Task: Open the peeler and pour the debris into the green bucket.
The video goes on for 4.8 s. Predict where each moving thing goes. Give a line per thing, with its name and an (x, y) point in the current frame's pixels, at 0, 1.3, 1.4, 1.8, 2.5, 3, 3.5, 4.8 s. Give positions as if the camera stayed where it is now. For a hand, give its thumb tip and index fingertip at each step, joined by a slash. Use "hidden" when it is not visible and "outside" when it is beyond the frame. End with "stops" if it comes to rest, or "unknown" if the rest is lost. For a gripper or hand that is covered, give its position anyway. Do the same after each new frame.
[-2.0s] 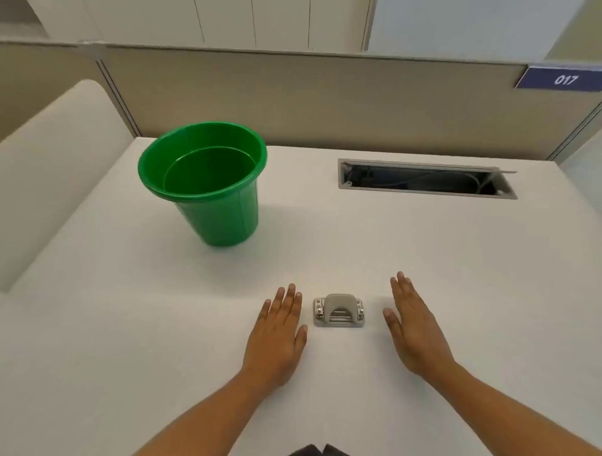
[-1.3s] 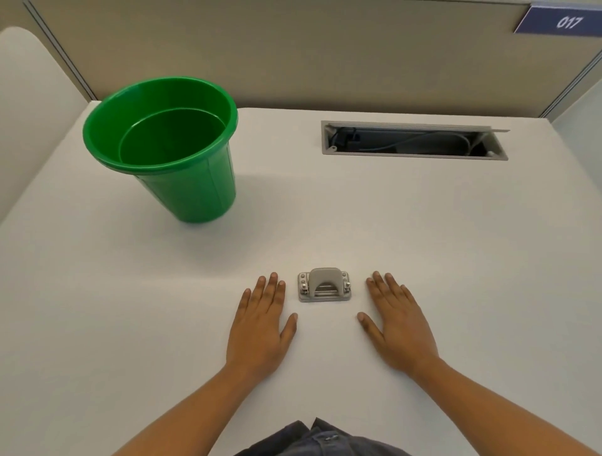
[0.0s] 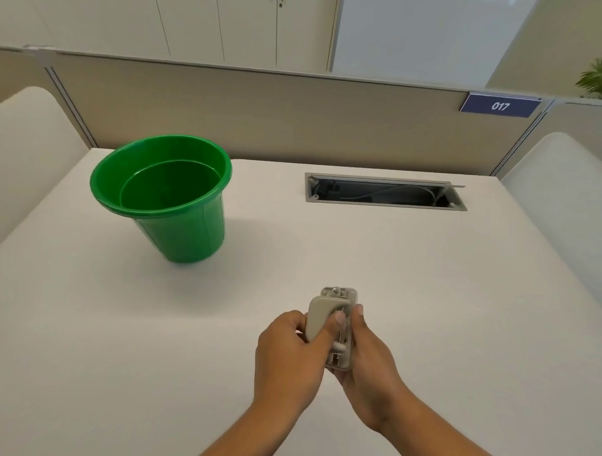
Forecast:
grey hole punch (peeler): (333, 325) (314, 327) (314, 326) (306, 330) (296, 304) (297, 300) (294, 300) (253, 303)
left hand: (344, 313)/(321, 341) (309, 287)/(313, 311) (308, 285)/(313, 309) (306, 285)/(303, 319) (287, 259)/(292, 284) (287, 256)/(290, 285) (282, 257)/(289, 283) (216, 260)/(256, 266)
right hand: (355, 305)/(317, 304) (327, 287)/(289, 291) (327, 284)/(289, 289) (325, 290)/(293, 301) (315, 350)/(274, 308) (292, 344)/(274, 312) (290, 346)/(274, 311) (289, 287)/(252, 287)

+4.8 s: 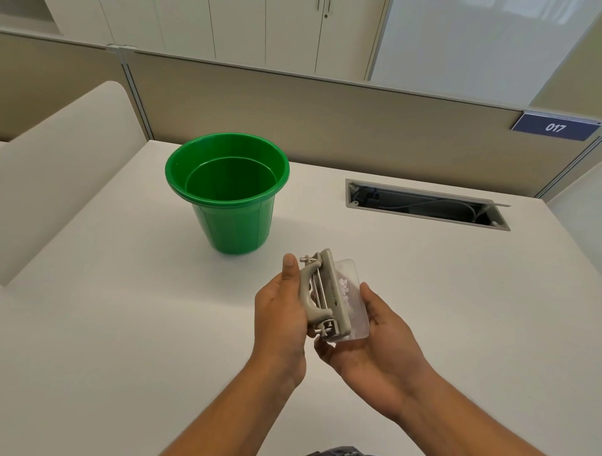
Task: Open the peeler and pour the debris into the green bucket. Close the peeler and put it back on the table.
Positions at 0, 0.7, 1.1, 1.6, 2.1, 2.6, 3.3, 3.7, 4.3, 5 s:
grey hole punch (peeler): (324, 295) (248, 269) (221, 251) (210, 251) (203, 261) (220, 256) (353, 319) (388, 341) (378, 339) (362, 335)
clear plastic tray: (352, 300) (303, 271) (282, 183) (235, 146) (237, 159) (273, 117) (377, 326) hidden hidden hidden
white paper bits: (345, 293) (287, 268) (250, 170) (213, 148) (201, 197) hidden hidden hidden hidden hidden
left hand: (294, 251)/(325, 262) (225, 240)/(258, 240) (193, 225)/(226, 225) (182, 227)/(212, 228) (174, 237)/(207, 236) (193, 228)/(223, 230) (329, 270)/(353, 288) (370, 292)/(383, 324) (359, 294)/(373, 324) (345, 319)/(365, 318)
right hand: (352, 285)/(318, 281) (314, 256)/(276, 255) (292, 174)/(261, 174) (227, 129)/(230, 141) (226, 145)/(222, 156) (278, 105)/(252, 113) (372, 313)/(341, 306) (396, 328)/(368, 323) (389, 322)/(359, 325) (378, 326)/(361, 330)

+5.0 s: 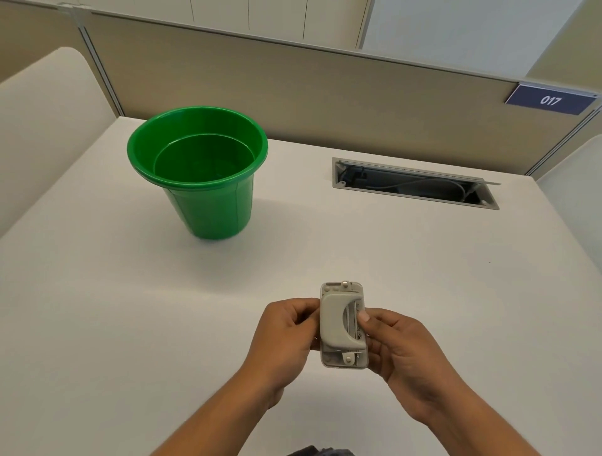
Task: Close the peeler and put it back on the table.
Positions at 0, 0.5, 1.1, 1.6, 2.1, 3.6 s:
grey hole punch (peeler): (342, 324) (346, 334) (347, 325) (342, 338) (340, 324) (331, 295)
left hand: (325, 308)/(346, 306) (331, 311)/(338, 321) (314, 299)/(329, 323) (317, 304)/(318, 310) (318, 304)/(313, 312) (309, 285)/(309, 287)
right hand: (359, 315)/(342, 319) (353, 327)/(347, 342) (375, 333)/(353, 311) (365, 322)/(353, 333) (363, 312)/(352, 314) (354, 294)/(348, 292)

